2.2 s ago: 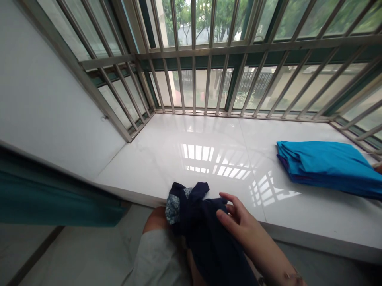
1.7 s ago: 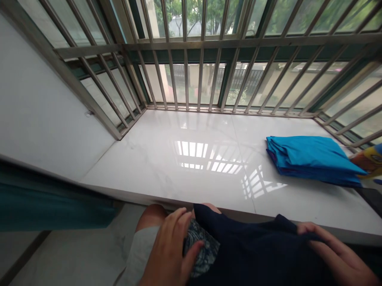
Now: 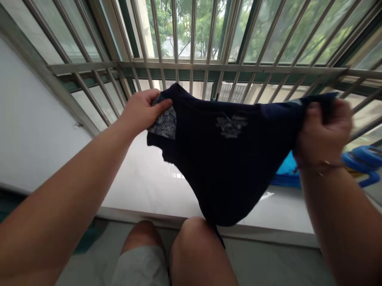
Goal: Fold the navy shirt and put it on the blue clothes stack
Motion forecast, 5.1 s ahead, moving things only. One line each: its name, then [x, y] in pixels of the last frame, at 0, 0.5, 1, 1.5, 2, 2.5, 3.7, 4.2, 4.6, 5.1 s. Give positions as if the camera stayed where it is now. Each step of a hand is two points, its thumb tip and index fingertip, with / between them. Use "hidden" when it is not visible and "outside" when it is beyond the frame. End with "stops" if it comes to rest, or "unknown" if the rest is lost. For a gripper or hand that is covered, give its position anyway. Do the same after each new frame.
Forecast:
navy shirt with patterned shoulders: [230, 159] [209, 167] [207, 169] [204, 158] [198, 172] [200, 203] [201, 199] [203, 197] [200, 176] [202, 182]
left hand: [167, 103]/[163, 105] [197, 183]/[205, 180] [191, 209]/[194, 210] [186, 169]/[184, 174] [151, 190]/[152, 194] [156, 194]/[157, 196] [189, 155]/[187, 159] [188, 152]/[185, 150] [186, 137]/[190, 135] [174, 190]/[176, 186]

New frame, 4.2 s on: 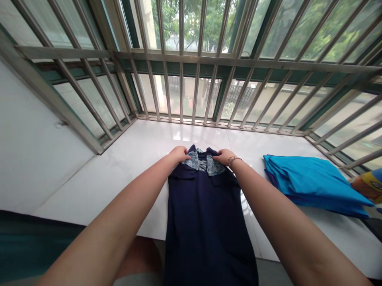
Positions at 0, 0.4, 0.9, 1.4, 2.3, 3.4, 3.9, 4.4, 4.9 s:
navy shirt with patterned shoulders: [207, 216] [206, 193] [207, 198] [210, 205] [212, 202] [208, 203] [213, 200] [212, 193] [213, 197]
left hand: [190, 159]/[187, 156] [190, 142]/[194, 140] [173, 206]/[175, 201] [160, 232]/[170, 212] [189, 193]/[180, 182] [167, 238]/[177, 223] [156, 215]/[160, 213] [179, 182]/[175, 182] [170, 186]/[166, 182]
right hand: [213, 158]/[216, 158] [230, 146]/[229, 142] [239, 216]/[243, 216] [262, 220]/[264, 225] [269, 216]/[266, 213] [252, 254]/[245, 228] [277, 245]/[267, 238] [246, 196]/[251, 200] [255, 207]/[257, 209]

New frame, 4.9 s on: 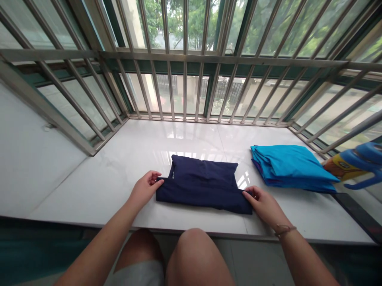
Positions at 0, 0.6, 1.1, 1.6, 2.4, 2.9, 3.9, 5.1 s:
navy shirt with patterned shoulders: [204, 186] [205, 184] [202, 184] [197, 181] [201, 193] [209, 209] [203, 201] [222, 189]
left hand: [163, 180]/[160, 177] [183, 180]/[187, 177] [178, 197]/[181, 190] [170, 212]/[175, 197] [171, 221]/[179, 220] [181, 189]/[176, 198] [184, 178]/[183, 176] [180, 173]/[178, 181]
right hand: [241, 192]/[244, 194] [209, 210]/[204, 200] [232, 204]/[219, 194] [216, 199]/[206, 189] [233, 227]/[220, 222] [231, 196]/[228, 200] [222, 188]/[229, 184] [225, 163]/[219, 169]

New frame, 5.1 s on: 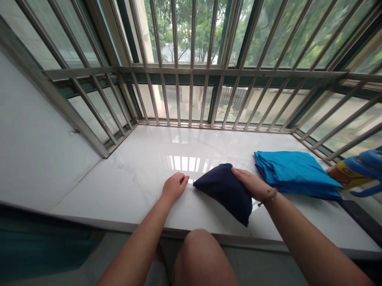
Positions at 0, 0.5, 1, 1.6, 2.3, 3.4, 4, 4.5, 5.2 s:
navy shirt with patterned shoulders: [227, 191] [266, 179] [298, 169] stops
left hand: [187, 176]/[184, 183] [186, 177]/[182, 185] [186, 176]/[182, 185] [184, 179]/[183, 181] [186, 191]/[181, 180] [185, 191]/[179, 180] [185, 191]/[179, 180] [185, 191]/[180, 181] [186, 172]/[182, 174]

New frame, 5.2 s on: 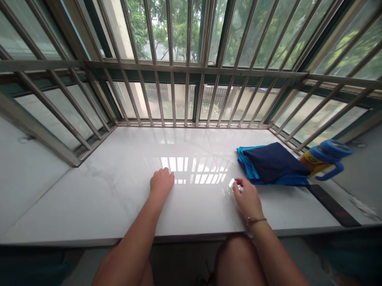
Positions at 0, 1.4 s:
right hand: [233, 184]/[233, 181] [220, 182]/[221, 177]

